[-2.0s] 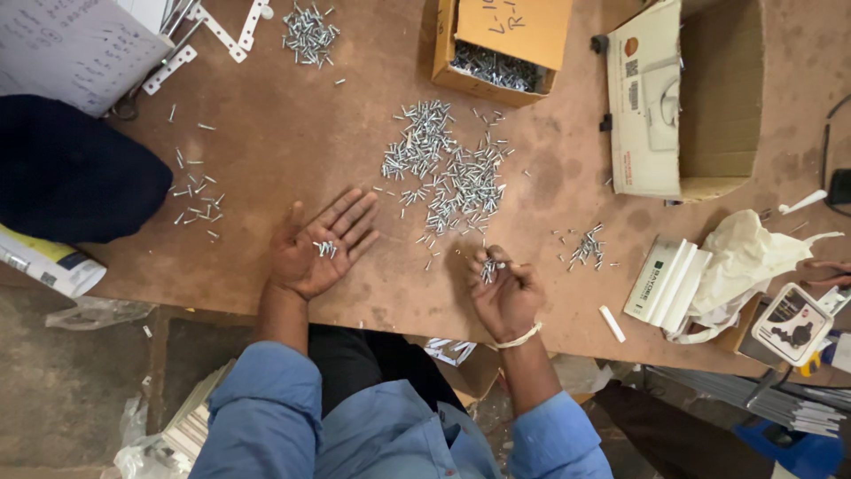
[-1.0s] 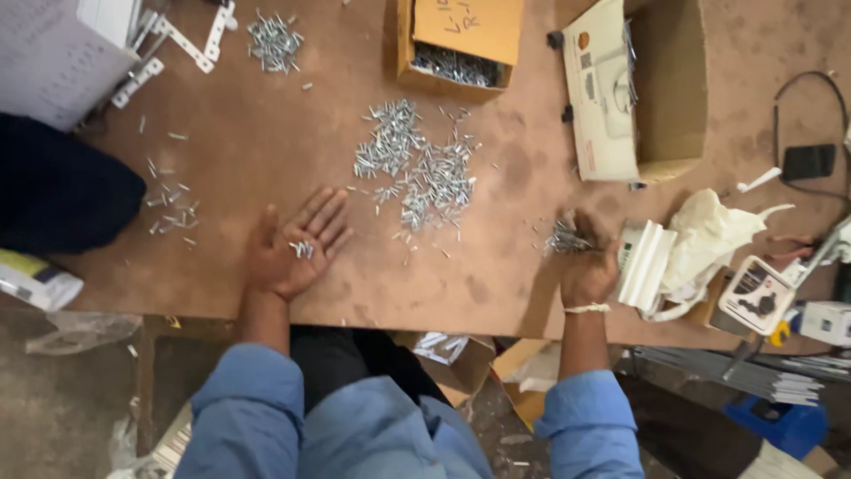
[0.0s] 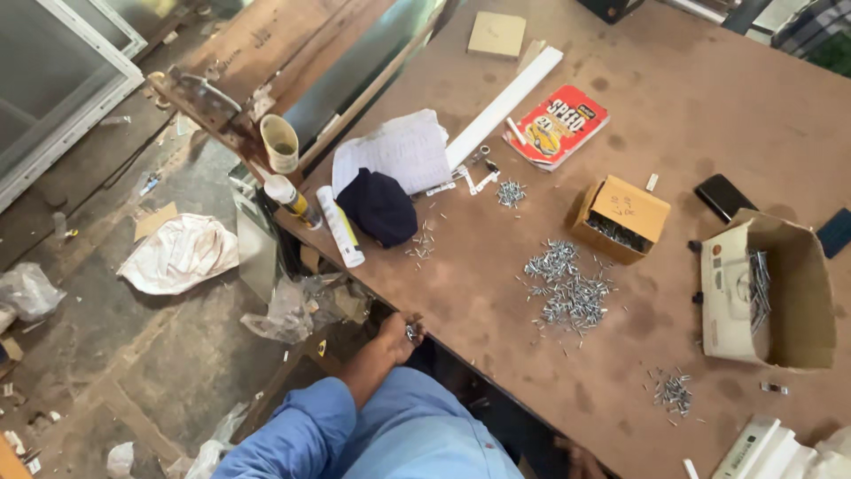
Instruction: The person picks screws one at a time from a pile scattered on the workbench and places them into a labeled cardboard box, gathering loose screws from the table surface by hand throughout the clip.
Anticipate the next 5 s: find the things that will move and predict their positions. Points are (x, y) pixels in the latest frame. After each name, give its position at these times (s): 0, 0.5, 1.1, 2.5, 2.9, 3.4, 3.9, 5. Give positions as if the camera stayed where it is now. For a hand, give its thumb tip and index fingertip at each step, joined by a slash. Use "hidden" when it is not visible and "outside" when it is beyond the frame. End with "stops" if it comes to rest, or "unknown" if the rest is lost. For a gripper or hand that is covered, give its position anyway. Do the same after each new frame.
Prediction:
handful of small silver screws: (411, 330) (430, 263) (447, 247) hidden hidden hidden hidden (552, 417)
left hand: (417, 304)/(427, 309) (434, 270)/(435, 263) (446, 258)/(473, 245) (483, 382)/(479, 388) (495, 374)/(493, 381) (485, 375)/(483, 382) (511, 374)/(516, 393) (571, 404)/(575, 432)
right hand: (570, 412)/(561, 408) (583, 434)/(573, 436) (553, 447)/(543, 451) outside outside outside (686, 478)/(690, 468) (627, 398)/(636, 396)

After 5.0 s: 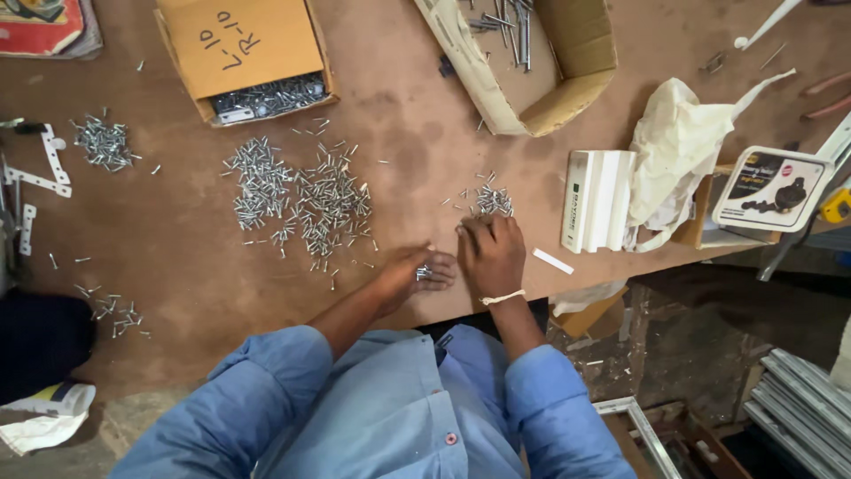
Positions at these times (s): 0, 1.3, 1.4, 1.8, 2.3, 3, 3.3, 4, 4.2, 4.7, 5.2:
right hand: (460, 229)/(465, 222) (464, 229)/(461, 210) (457, 212)/(453, 202) (487, 228)/(496, 202) (466, 237)/(498, 186) (546, 187)/(538, 183) (479, 178)/(484, 175) (507, 168)/(513, 166) (490, 175)/(495, 169) (497, 167)/(504, 160) (512, 183)/(510, 180)

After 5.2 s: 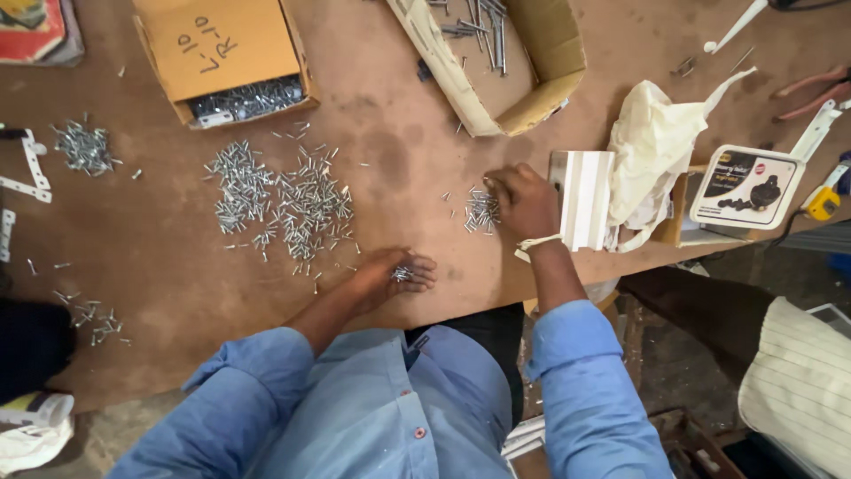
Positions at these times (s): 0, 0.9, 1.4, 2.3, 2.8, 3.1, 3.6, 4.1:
right hand: (496, 187)/(494, 183) (491, 203)/(495, 195) (476, 208)/(481, 202) (491, 201)/(493, 198) (479, 208)/(480, 204) (460, 213)/(462, 210) (531, 211)/(521, 228) (505, 194)/(510, 185)

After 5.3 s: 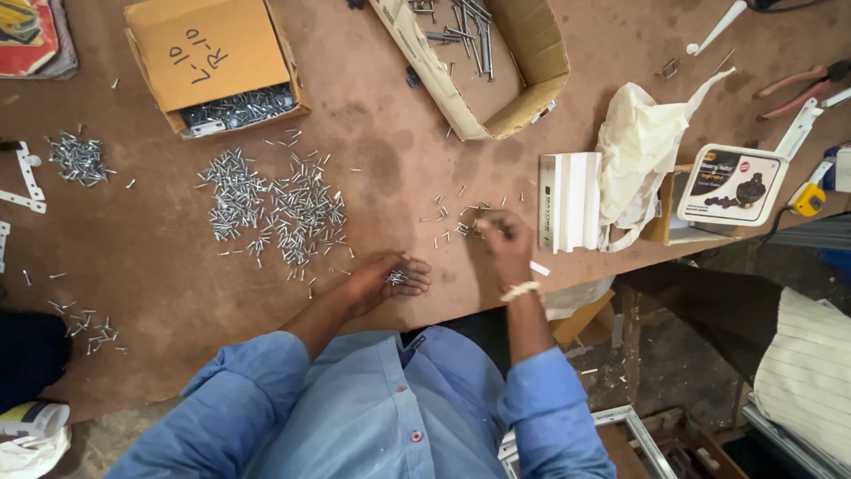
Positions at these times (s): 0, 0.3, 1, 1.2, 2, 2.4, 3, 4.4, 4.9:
small bunch of silver screws: (475, 224) (481, 224) (478, 224) (473, 228) (471, 276) (455, 258) (473, 253) (497, 240) (460, 235)
right hand: (480, 222)/(481, 221) (489, 228)/(491, 226) (463, 235)/(460, 224) (463, 229)/(462, 225) (471, 253)/(460, 260) (434, 248)/(436, 246) (450, 244)/(448, 245) (500, 224)/(488, 227) (445, 228)/(448, 224)

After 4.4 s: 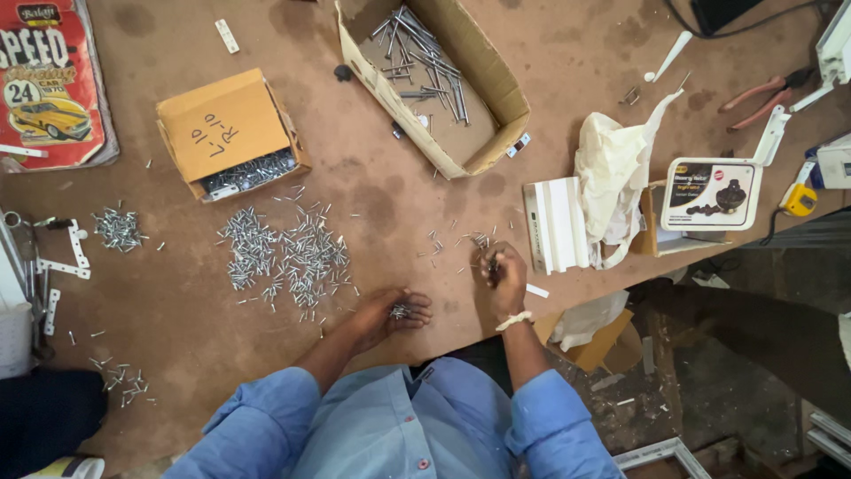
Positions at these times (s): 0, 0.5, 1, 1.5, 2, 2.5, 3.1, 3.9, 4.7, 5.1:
small bunch of silver screws: (493, 267) (456, 265) (496, 275) (536, 284) (534, 280) (533, 277) (519, 275) (534, 273) (524, 273) (519, 272)
short white plastic strip: (536, 290) (536, 290) (536, 290) (536, 290) (536, 290) (513, 281) (500, 288) stops
right hand: (498, 253)/(487, 257) (445, 261)/(447, 257) (451, 228)/(455, 225) (553, 283)/(543, 278) (498, 230)/(505, 228) (524, 259)/(514, 260) (517, 254)/(510, 262) (541, 265)/(532, 269) (479, 256)/(484, 248) (512, 251)/(505, 254)

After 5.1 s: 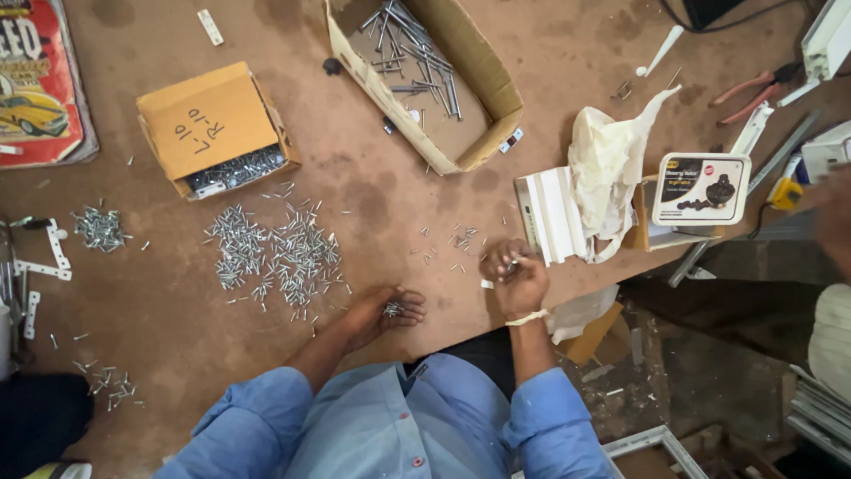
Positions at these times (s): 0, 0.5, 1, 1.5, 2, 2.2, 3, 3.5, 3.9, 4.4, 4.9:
handful of small silver screws: (394, 309) (392, 308) (393, 308) (396, 315) (399, 322) (393, 322) (398, 317) (379, 368) (373, 345) (368, 354) (364, 359)
small bunch of silver screws: (512, 267) (491, 257) (529, 286) (459, 305) (399, 322) (393, 322) (398, 317) (379, 368) (373, 345) (368, 354) (364, 359)
short white plastic strip: (487, 283) (487, 283) (487, 283) (487, 283) (487, 283) (487, 283) (487, 283) (487, 283) (487, 283) (487, 283) (451, 278)
left hand: (397, 287)/(418, 299) (400, 287)/(417, 299) (402, 287)/(421, 299) (416, 289)/(435, 297) (408, 296)/(422, 306) (408, 296)/(408, 314) (404, 292)/(422, 297) (389, 344)/(397, 367) (374, 319)/(391, 330) (381, 328)/(378, 352) (375, 332)/(374, 355)
right hand: (505, 246)/(498, 250) (475, 246)/(480, 245) (545, 281)/(536, 284) (422, 342)/(399, 340) (413, 317)/(409, 303) (455, 250)/(452, 237) (434, 251)/(434, 244) (387, 292)/(379, 273) (384, 340)/(378, 319) (456, 232)/(496, 200) (396, 267)/(395, 249)

